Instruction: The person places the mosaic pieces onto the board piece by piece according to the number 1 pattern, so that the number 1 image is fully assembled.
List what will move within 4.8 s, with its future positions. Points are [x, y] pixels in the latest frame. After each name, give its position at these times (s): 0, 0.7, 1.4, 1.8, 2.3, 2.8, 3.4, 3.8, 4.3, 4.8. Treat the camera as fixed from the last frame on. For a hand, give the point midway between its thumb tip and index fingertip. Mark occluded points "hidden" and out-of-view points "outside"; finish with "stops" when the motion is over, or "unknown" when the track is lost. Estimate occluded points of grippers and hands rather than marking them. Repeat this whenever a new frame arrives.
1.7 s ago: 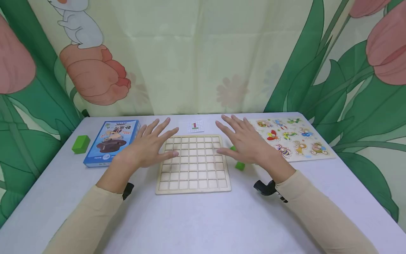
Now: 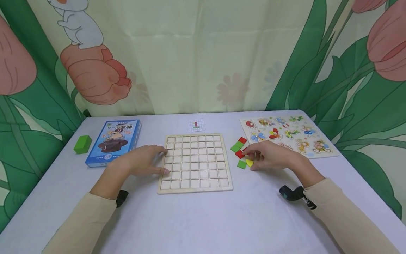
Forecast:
yellow square mosaic tile: [249, 162] [248, 156] [230, 141] [219, 136] [205, 131] [199, 131] [191, 138] [188, 141] [185, 144] [185, 145]
right hand: [250, 164] [249, 160] [231, 144] [220, 137] [206, 134] [199, 133] [192, 139] [188, 143] stops

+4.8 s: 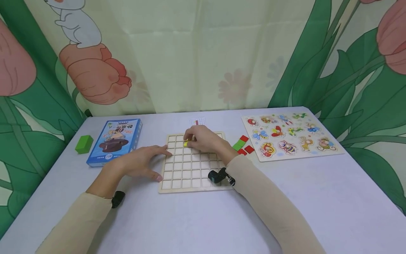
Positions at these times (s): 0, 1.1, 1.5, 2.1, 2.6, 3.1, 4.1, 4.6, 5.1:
red square mosaic tile: [249, 150] [249, 150] hidden hidden hidden hidden [249, 151] [249, 150] [240, 144]
right hand: [188, 144] [189, 145] [198, 143] [212, 142] [226, 143] [238, 146] [252, 153] [251, 151] [242, 145]

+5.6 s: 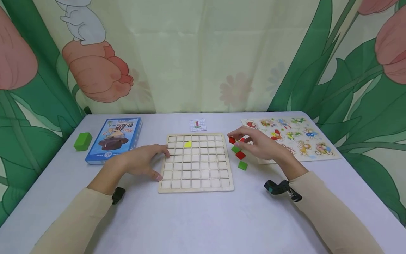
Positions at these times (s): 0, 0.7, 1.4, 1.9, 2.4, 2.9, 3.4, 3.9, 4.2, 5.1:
red square mosaic tile: [232, 140] [217, 136] [207, 133] [198, 136] [196, 140] [195, 144] stops
right hand: [235, 142] [219, 138] [208, 134] [199, 137] [197, 141] [197, 143] [206, 139] [216, 139] [222, 140] [237, 142]

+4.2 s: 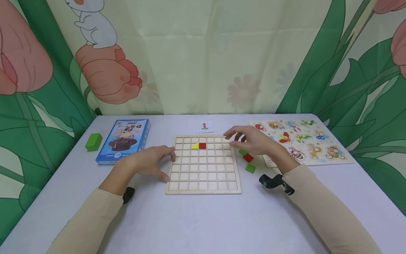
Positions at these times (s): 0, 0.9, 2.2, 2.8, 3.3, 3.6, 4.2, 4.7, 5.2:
red square mosaic tile: [248, 157] [248, 157] [250, 160] [253, 160] [250, 157] [248, 151] [242, 141] [232, 141] [220, 141]
right hand: [230, 142] [245, 144] [251, 160] [254, 162] [253, 158] [251, 153] [245, 143] [235, 143] [223, 143]

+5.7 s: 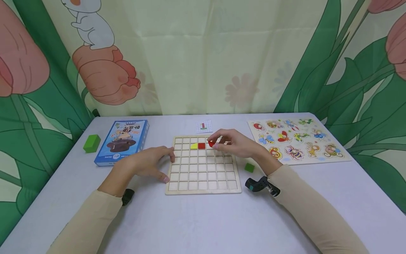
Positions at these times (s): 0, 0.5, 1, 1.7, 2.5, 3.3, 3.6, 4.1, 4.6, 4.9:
red square mosaic tile: [211, 143] [205, 146] [201, 150] stops
right hand: [213, 145] [206, 146] [201, 151] [203, 152] [210, 151] [224, 148] [230, 147] [243, 146] [253, 144] [254, 142]

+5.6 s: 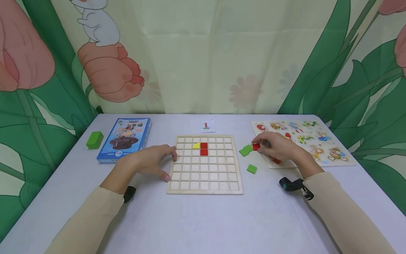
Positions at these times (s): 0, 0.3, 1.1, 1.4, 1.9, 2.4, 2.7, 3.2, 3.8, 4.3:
red square mosaic tile: [256, 147] [257, 146] [251, 143] [246, 144] [238, 139] [236, 132] [232, 132] [219, 138] [207, 149] [204, 156]
right hand: [258, 147] [258, 147] [254, 146] [249, 145] [241, 139] [239, 134] [235, 134] [222, 139] [208, 151] [205, 157]

